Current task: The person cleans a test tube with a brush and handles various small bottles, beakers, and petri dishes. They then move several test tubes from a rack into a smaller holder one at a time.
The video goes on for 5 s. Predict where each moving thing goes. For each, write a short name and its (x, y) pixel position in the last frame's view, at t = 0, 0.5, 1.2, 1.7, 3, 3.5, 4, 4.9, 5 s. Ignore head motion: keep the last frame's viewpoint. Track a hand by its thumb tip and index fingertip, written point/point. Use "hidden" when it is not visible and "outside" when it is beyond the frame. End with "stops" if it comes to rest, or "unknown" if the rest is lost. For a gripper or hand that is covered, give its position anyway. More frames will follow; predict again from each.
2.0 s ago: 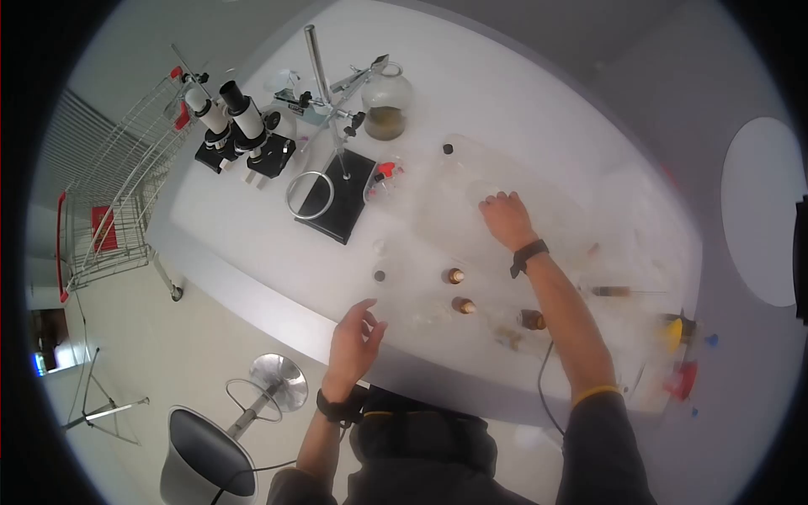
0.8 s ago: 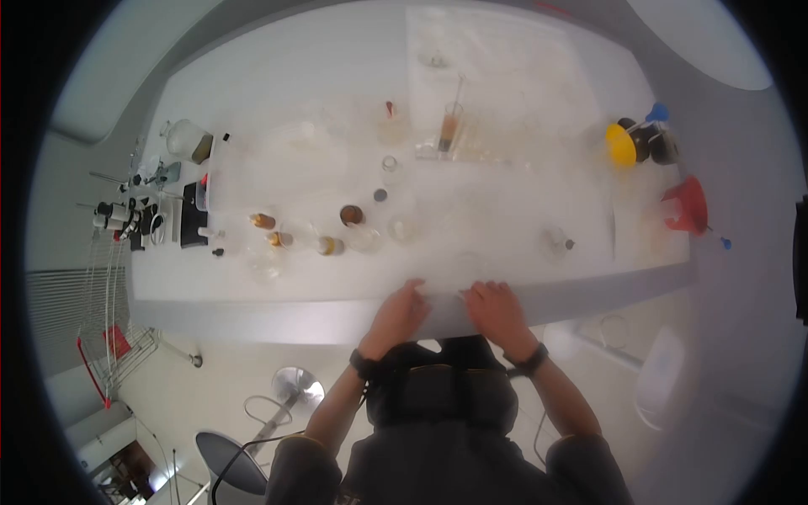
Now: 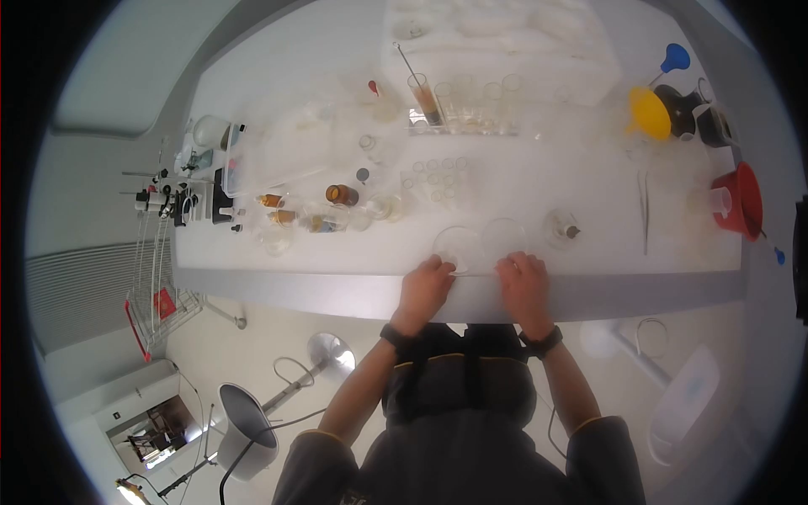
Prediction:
black rubber stopper: (242, 128) (242, 128) (242, 128) hidden (225, 199) (406, 260) (437, 243) (444, 239) (444, 239)
small clear petri dish: hidden hidden hidden hidden (347, 260) (442, 243) (504, 233) hidden hidden
left hand: (450, 279)/(451, 268) (403, 267)/(398, 248) (231, 152)/(227, 142) (248, 128)/(250, 124) (235, 210)/(231, 194) (415, 266)/(411, 252) (443, 252)/(438, 240) (441, 271)/(418, 233) (429, 271)/(408, 232)
right hand: (501, 270)/(502, 267) (490, 276)/(491, 261) (272, 199)/(267, 193) (305, 135)/(306, 132) (364, 276)/(361, 270) (506, 288)/(509, 287) (503, 255)/(502, 253) (475, 277)/(478, 262) (476, 275)/(479, 261)

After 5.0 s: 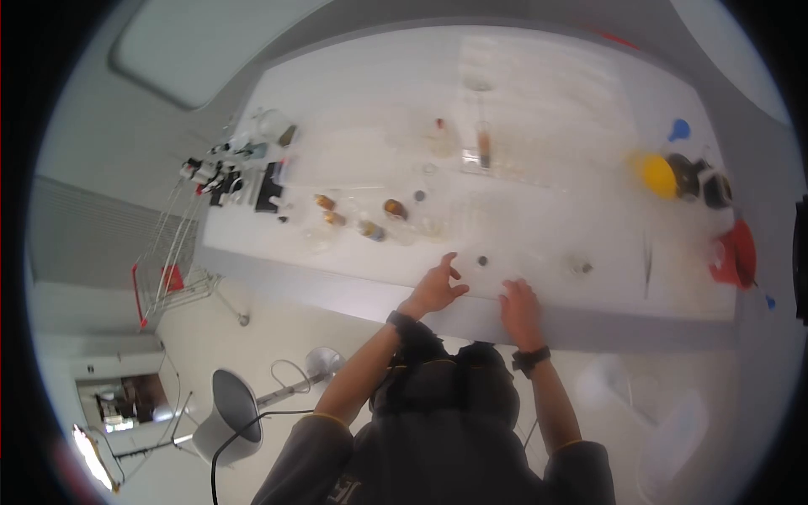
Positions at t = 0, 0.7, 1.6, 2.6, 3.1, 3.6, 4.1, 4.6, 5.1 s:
small clear petri dish: hidden hidden hidden (538, 259) (538, 259) (538, 259) (561, 243) (551, 230) (551, 230)
clear glass dish: hidden hidden (324, 146) (553, 282) (567, 264) (571, 270) (587, 263) (593, 264) (594, 262)
glass alcohol lamp: (578, 264) (578, 264) (578, 264) (580, 266) (621, 228) (623, 221) stops
left hand: (464, 288)/(451, 251) (334, 156)/(329, 137) (319, 160)/(330, 130) (553, 324)/(566, 299) (569, 292)/(575, 267) (573, 282)/(572, 284) (571, 246)/(570, 248) (553, 255)/(555, 245) (531, 303)/(521, 276)
right hand: (501, 297)/(506, 285) (496, 293)/(502, 283) (503, 289)/(508, 283) (576, 267)/(584, 260) (616, 227)/(625, 221) (619, 223)/(626, 215) (600, 286)/(604, 274) (591, 281)/(592, 277) (593, 299)/(593, 282)

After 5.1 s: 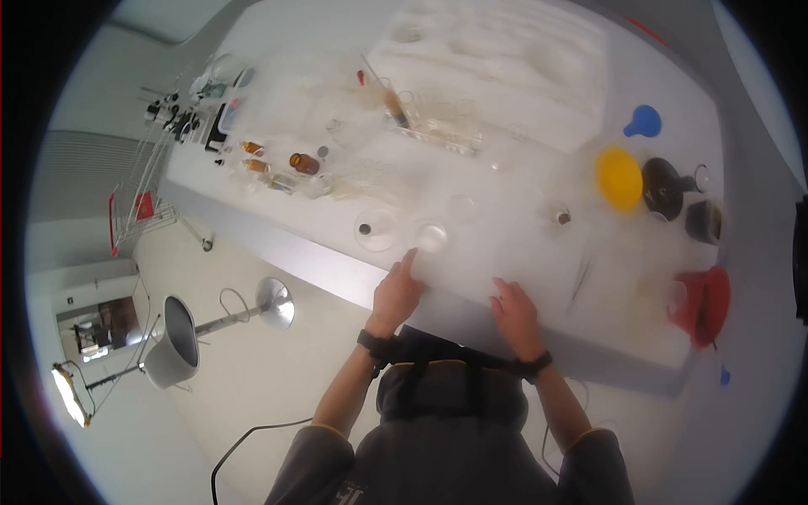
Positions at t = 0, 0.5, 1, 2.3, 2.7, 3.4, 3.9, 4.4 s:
small glass beaker: hidden hidden hidden hidden hidden (278, 89) (310, 65) (188, 116)
left hand: (419, 285)/(412, 253) (433, 260)/(434, 250) (435, 258)/(429, 259) (421, 300)/(423, 293) (321, 283)/(323, 277) (241, 272)/(242, 271) (217, 229)/(218, 228) (216, 197)/(217, 192)
right hand: (494, 299)/(498, 280) (508, 316)/(518, 303) (555, 339)/(564, 333) (559, 325)/(564, 322) (460, 329)/(465, 326) (277, 99)/(277, 73) (306, 78)/(311, 57) (187, 126)/(185, 102)

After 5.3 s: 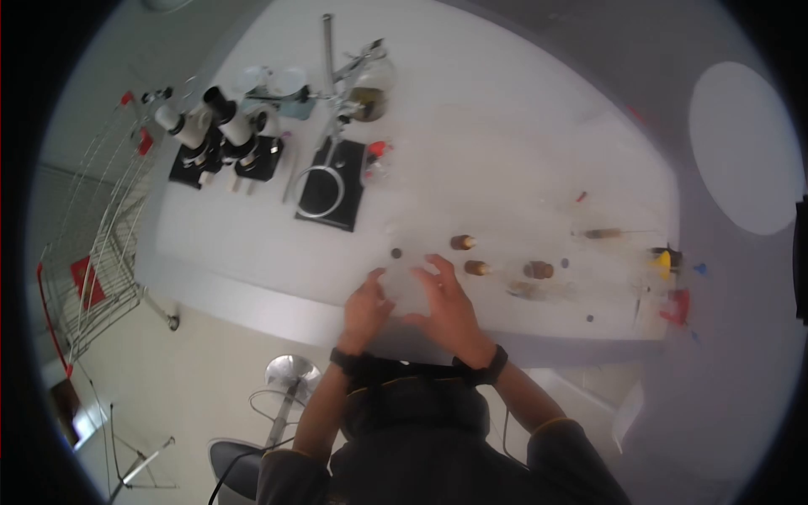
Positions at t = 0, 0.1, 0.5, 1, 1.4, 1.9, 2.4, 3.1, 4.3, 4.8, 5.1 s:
small clear glass vessel: hidden hidden hidden (581, 251) (503, 320) (503, 317) (504, 318) (498, 309) hidden hidden hidden
left hand: (392, 301)/(381, 270) (390, 302)/(377, 271) (382, 322)/(370, 301) (443, 330)/(438, 314) (470, 311)/(473, 275) (461, 304)/(465, 269) (490, 333)/(495, 306) (485, 318)/(496, 297) (483, 318)/(471, 288) (567, 360)/(576, 346) (622, 347)/(633, 334)
right hand: (408, 316)/(416, 278) (440, 300)/(446, 265) (548, 199)/(549, 191) (577, 261)/(587, 241) (502, 331)/(506, 315) (497, 326)/(506, 305) (514, 334)/(528, 314) (498, 320)/(507, 301) (532, 358)/(546, 343) (583, 380)/(589, 375) (592, 376)/(595, 373)

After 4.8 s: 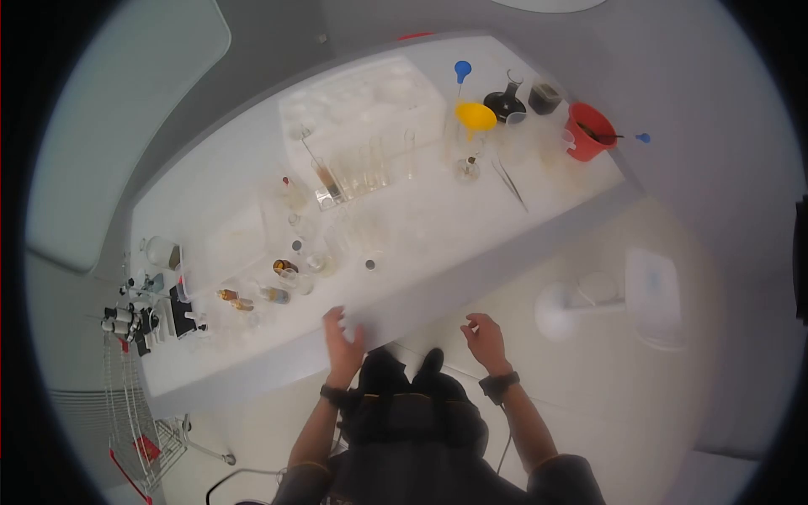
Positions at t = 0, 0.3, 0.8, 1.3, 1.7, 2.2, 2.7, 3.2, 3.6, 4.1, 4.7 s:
glass test tube: hidden hidden (365, 160) (349, 139) (324, 227) (291, 276) (270, 215) (279, 164) (293, 165) (296, 170) (293, 154)
glass test tube: (327, 181) (327, 181) (327, 181) (327, 181) (327, 181) (323, 168) (321, 166) (326, 154) (367, 148) (415, 162) (424, 176)
test tube brush: (327, 181) (327, 181) (327, 181) (327, 181) (327, 181) (323, 173) (321, 172) (326, 160) (364, 154) (411, 168) (416, 188)
left hand: (359, 327)/(342, 307) (430, 260)/(418, 236) (376, 162)/(352, 159) (352, 134)/(338, 133) (346, 235)/(337, 232) (321, 282)/(312, 275) (303, 227)/(293, 218) (297, 167)/(287, 162) (307, 170)/(298, 164) (310, 175)/(301, 167) (424, 176)/(402, 161)
right hand: (463, 326)/(469, 316) (482, 313)/(486, 306) (547, 257)/(549, 254) (506, 206)/(503, 202) (400, 166)/(392, 160) (294, 138)/(298, 140) (296, 138)/(300, 142) (314, 116)/(313, 120) (364, 96)/(363, 100) (418, 109)/(417, 113) (420, 102)/(418, 118)

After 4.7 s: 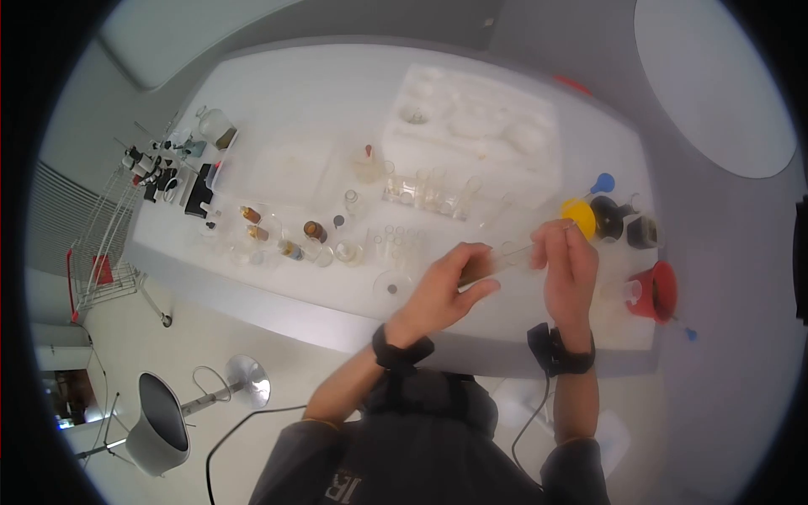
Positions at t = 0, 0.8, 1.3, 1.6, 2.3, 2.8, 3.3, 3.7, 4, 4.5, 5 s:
glass test tube: (497, 261) (481, 327) (490, 323) (489, 319) (481, 308) (410, 165) (406, 165) (407, 165) (403, 180) hidden hidden
test tube brush: (482, 268) (541, 324) (549, 322) (530, 316) (528, 302) (561, 299) (541, 315) (544, 315) (545, 316) (539, 323) (536, 336)
left hand: (498, 288)/(489, 253) (484, 340)/(484, 320) (499, 339)/(500, 319) (500, 336)/(502, 313) (487, 322)/(486, 303) (424, 179)/(420, 162) (414, 175)/(412, 157) (411, 172)/(411, 154) (406, 167)/(407, 149) (431, 182)/(434, 160) (438, 180)/(436, 167)
right hand: (552, 229)/(537, 241) (646, 310)/(631, 316) (657, 327)/(642, 329) (637, 309)/(620, 314) (633, 286)/(619, 292) (658, 312)/(645, 312) (641, 323)/(625, 328) (642, 328)/(626, 330) (643, 330)/(626, 333) (638, 337)/(620, 341) (633, 354)/(618, 354)

